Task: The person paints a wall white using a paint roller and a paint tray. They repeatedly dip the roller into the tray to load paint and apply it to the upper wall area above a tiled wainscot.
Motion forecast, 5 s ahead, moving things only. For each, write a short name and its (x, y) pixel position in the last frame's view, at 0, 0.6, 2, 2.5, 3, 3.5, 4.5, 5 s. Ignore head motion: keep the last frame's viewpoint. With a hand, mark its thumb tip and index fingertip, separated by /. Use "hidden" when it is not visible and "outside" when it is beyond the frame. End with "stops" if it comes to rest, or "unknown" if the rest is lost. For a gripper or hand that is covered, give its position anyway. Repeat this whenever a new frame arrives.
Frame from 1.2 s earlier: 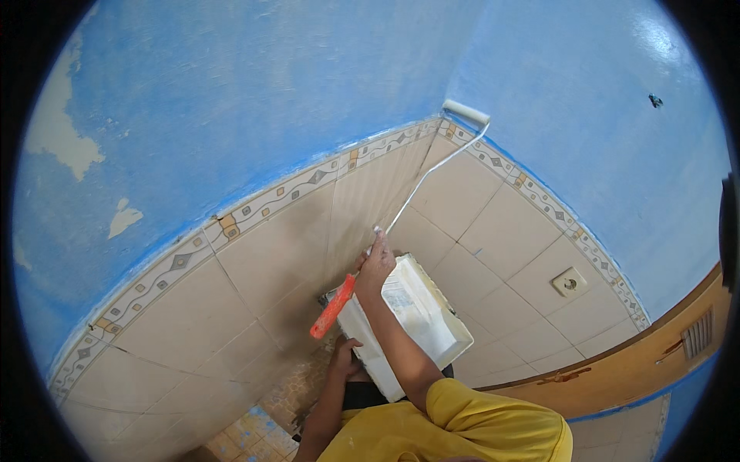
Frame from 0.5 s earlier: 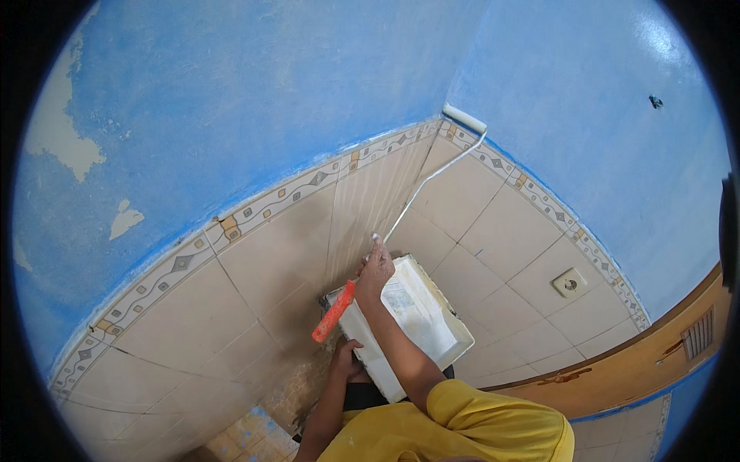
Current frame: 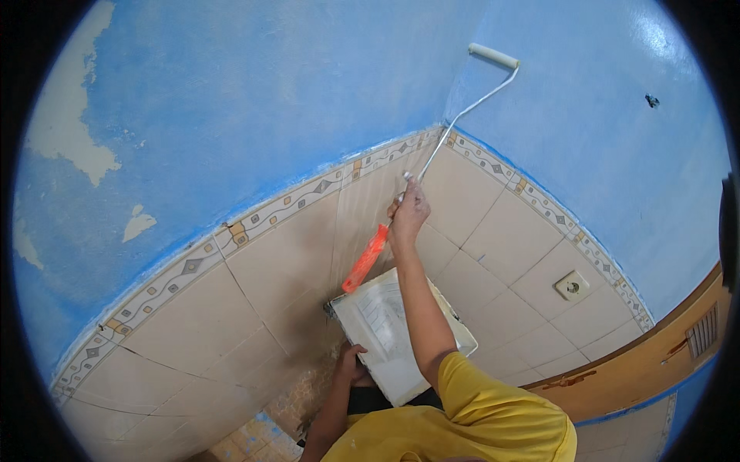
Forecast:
paint roller with orange handle: (432, 157) (415, 227) (434, 183) (490, 36) (459, 178) outside (460, 380) (458, 381)
white paint tray: (399, 335) (403, 331) (398, 334) (401, 329) (398, 332) (402, 332) (403, 328) (411, 325)
left hand: (363, 350)/(368, 341) (361, 348)/(363, 347) (363, 349)/(368, 338) (364, 349)/(368, 337) (362, 349)/(367, 338) (368, 351)/(367, 337) (351, 330)/(363, 325) (361, 324)/(374, 314)
right hand: (412, 184)/(402, 180) (394, 257)/(385, 257) (425, 207)/(407, 210) (492, 49)/(470, 48) (455, 194)/(438, 200) outside (483, 411)/(478, 409) (480, 398)/(477, 389)

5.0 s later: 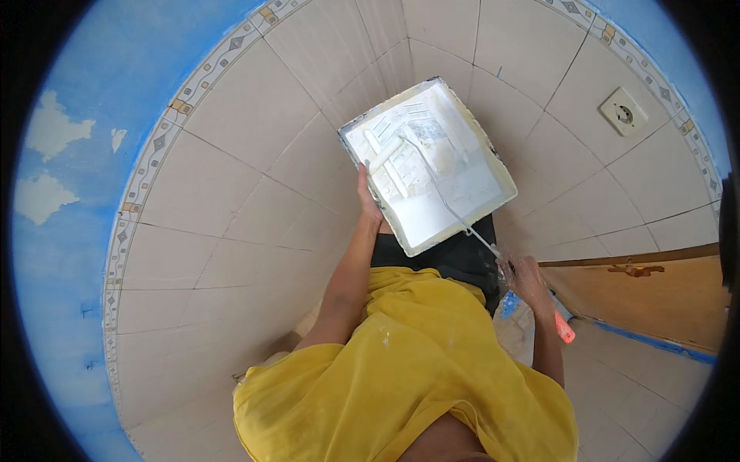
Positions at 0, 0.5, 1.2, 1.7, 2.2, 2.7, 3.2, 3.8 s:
paint roller with orange handle: (476, 234) (491, 270) (525, 270) (537, 254) (519, 257) (523, 256) (500, 236) (457, 193)
left hand: (362, 165)/(386, 157) (370, 155)/(392, 150) (382, 178)/(394, 170) (385, 183)/(396, 174) (387, 182)/(398, 172) (387, 181)/(398, 171) (386, 177)/(398, 169) (384, 183)/(393, 171)
right hand: (503, 263)/(500, 249) (526, 315)/(524, 302) (571, 305)/(564, 294) (584, 290)/(577, 279) (554, 296)/(549, 288) (559, 294)/(553, 283) (538, 279)/(533, 267) (492, 227)/(489, 218)

